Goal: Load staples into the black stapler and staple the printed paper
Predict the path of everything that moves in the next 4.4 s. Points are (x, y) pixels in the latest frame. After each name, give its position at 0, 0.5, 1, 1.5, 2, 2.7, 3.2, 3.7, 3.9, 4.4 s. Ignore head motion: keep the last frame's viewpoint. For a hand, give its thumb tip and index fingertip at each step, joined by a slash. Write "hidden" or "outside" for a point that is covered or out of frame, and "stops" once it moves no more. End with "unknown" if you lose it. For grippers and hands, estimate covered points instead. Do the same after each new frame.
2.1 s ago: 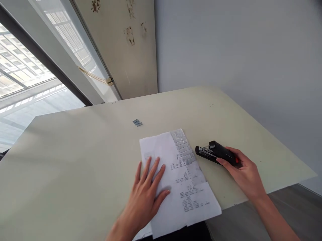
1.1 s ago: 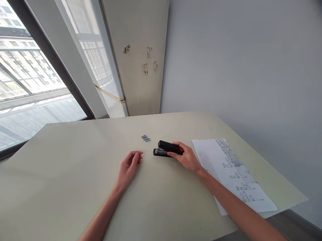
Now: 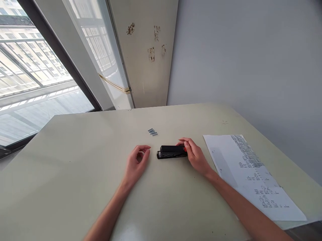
black stapler with orange button: (172, 152) (171, 152) (157, 164) (161, 166) (167, 156) (138, 139) (140, 136) stops
silver staple strip: hidden hidden hidden hidden hidden (132, 161) (150, 158) (218, 128) stops
left hand: (150, 150)/(151, 150) (140, 145)/(143, 145) (134, 147)/(138, 143) (127, 146)/(133, 145) (150, 164)/(156, 149) (123, 150)/(131, 144) (132, 147)/(146, 146) (142, 148)/(144, 144) (141, 148)/(143, 144) (152, 152)/(154, 153)
right hand: (185, 142)/(179, 142) (178, 150)/(175, 144) (160, 158)/(159, 167) (160, 167)/(160, 162) (169, 158)/(170, 152) (142, 139)/(140, 133) (153, 158)/(154, 156) (218, 128)/(220, 130) (223, 131)/(225, 130) (276, 172)/(271, 162)

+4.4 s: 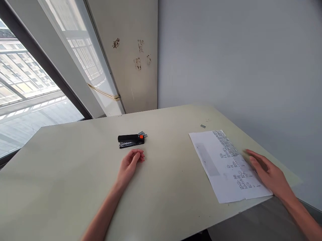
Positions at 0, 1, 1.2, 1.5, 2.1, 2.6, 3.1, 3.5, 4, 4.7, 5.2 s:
black stapler with orange button: (131, 141) (131, 141) (131, 141) (131, 141) (131, 141) (131, 141) (131, 141) (132, 141) (134, 141) (187, 152) (184, 153)
printed paper sheets: (225, 164) (226, 161) (223, 164) (199, 179) (158, 193) (133, 196) (128, 194) (125, 196) stops
left hand: (142, 152)/(144, 154) (147, 153)/(146, 157) (147, 153)/(146, 156) (166, 165)/(168, 162) (165, 184)/(169, 169) (155, 184)/(159, 164) (155, 172)/(155, 153) (137, 145)/(136, 135) (136, 141)/(135, 136) (188, 154)/(186, 146) (169, 161)/(167, 149)
right hand: (250, 159)/(246, 151) (239, 163)/(239, 147) (237, 162)/(237, 147) (214, 172)/(214, 154) (179, 158)/(173, 148) (169, 146)/(164, 140) (170, 146)/(164, 141) (170, 146)/(165, 140) (170, 145)/(166, 139) (185, 129)/(181, 135) (185, 131)/(181, 138)

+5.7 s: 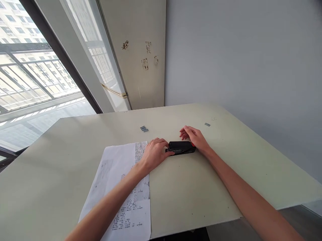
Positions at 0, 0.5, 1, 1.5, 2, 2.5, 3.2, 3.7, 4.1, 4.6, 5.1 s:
black stapler with orange button: (181, 148) (179, 149) (179, 148) (179, 148) (179, 148) (179, 147) (178, 147) (179, 145) (178, 148) (177, 151) (173, 156)
silver staple strip: (146, 131) (146, 131) (145, 131) (154, 135) (153, 144) (157, 148) (158, 150) (159, 151) hidden hidden hidden
left hand: (175, 152)/(170, 151) (159, 154)/(157, 150) (145, 132)/(145, 131) (152, 135)/(151, 137) (154, 145)/(156, 144) (158, 149)/(159, 149) (159, 150)/(160, 150) (155, 154)/(156, 153) (170, 153)/(164, 153) (140, 140)/(137, 139) (144, 147)/(140, 149)
right hand: (184, 126)/(180, 134) (179, 131)/(176, 140) (178, 133)/(177, 141) (178, 133)/(177, 140) (178, 133)/(177, 141) (177, 133)/(176, 140) (177, 133)/(176, 140) (178, 130)/(177, 137) (179, 128)/(174, 137) (174, 136)/(172, 143) (169, 143)/(168, 148)

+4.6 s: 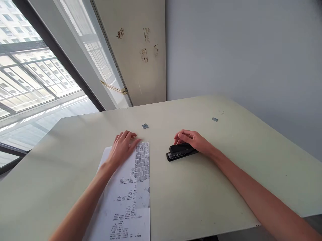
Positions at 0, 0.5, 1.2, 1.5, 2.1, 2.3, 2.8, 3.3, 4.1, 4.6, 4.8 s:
black stapler with orange button: (182, 151) (179, 154) (184, 158) (185, 158) (186, 160) (187, 161) (190, 162) (190, 164) (194, 162) (188, 160) (186, 160)
printed paper sheets: (123, 189) (126, 195) (148, 186) (147, 187) (155, 186) (155, 186) (155, 186) (155, 186) (155, 186) (132, 187) (130, 186)
left hand: (141, 139)/(138, 138) (146, 146)/(141, 149) (160, 134)/(156, 141) (156, 147)/(156, 144) (168, 191)/(175, 173) (168, 190)/(175, 173) (169, 189)/(176, 171) (169, 189)/(176, 171) (168, 189)/(174, 173) (142, 191)/(151, 174) (142, 183)/(149, 168)
right hand: (178, 135)/(176, 142) (173, 142)/(172, 148) (176, 149)/(175, 153) (177, 145)/(178, 149) (157, 145)/(160, 142) (157, 147)/(161, 141) (157, 150)/(160, 144) (157, 151)/(161, 145) (159, 150)/(158, 141) (194, 148)/(188, 147) (197, 147)/(189, 147)

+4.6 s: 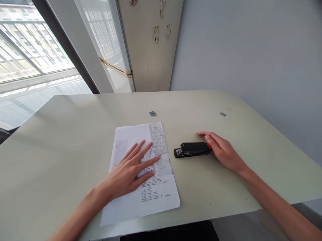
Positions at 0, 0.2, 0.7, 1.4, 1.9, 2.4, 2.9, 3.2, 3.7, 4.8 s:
silver staple strip: hidden hidden (173, 150) (170, 150) (167, 151) (195, 141) (207, 116) (216, 114) (219, 114) (220, 114)
left hand: (153, 175)/(162, 158) (152, 167)/(160, 153) (167, 145)/(171, 142) (163, 146)/(173, 151) (168, 155)/(169, 152) (197, 142)/(189, 135) (170, 123)/(167, 122) (149, 116)/(148, 114) (154, 115)/(152, 115) (160, 114)/(158, 114)
right hand: (206, 136)/(197, 136) (209, 135)/(198, 136) (209, 136)/(197, 137) (199, 147)/(194, 142) (200, 147)/(193, 143) (198, 154)/(200, 139) (211, 120)/(209, 122) (217, 115)/(217, 113) (220, 116)/(220, 114) (222, 116)/(223, 114)

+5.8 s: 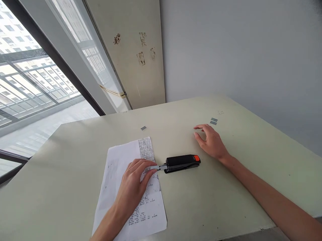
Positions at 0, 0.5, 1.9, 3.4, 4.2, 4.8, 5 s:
black stapler with orange button: (182, 163) (182, 163) (180, 168) (185, 168) stops
printed paper sheets: (130, 187) (130, 187) (130, 187) (154, 198) (150, 203) stops
left hand: (155, 169)/(157, 167) (156, 170)/(158, 168) (150, 161)/(148, 156) (144, 147)/(144, 145) (172, 215)/(175, 187) (176, 215)/(177, 187) (176, 214)/(177, 187)
right hand: (196, 133)/(194, 130) (194, 135)/(193, 133) (176, 149)/(175, 154) (177, 153)/(176, 151) (157, 153)/(159, 151) (158, 154)/(160, 151) (160, 154)/(161, 150)

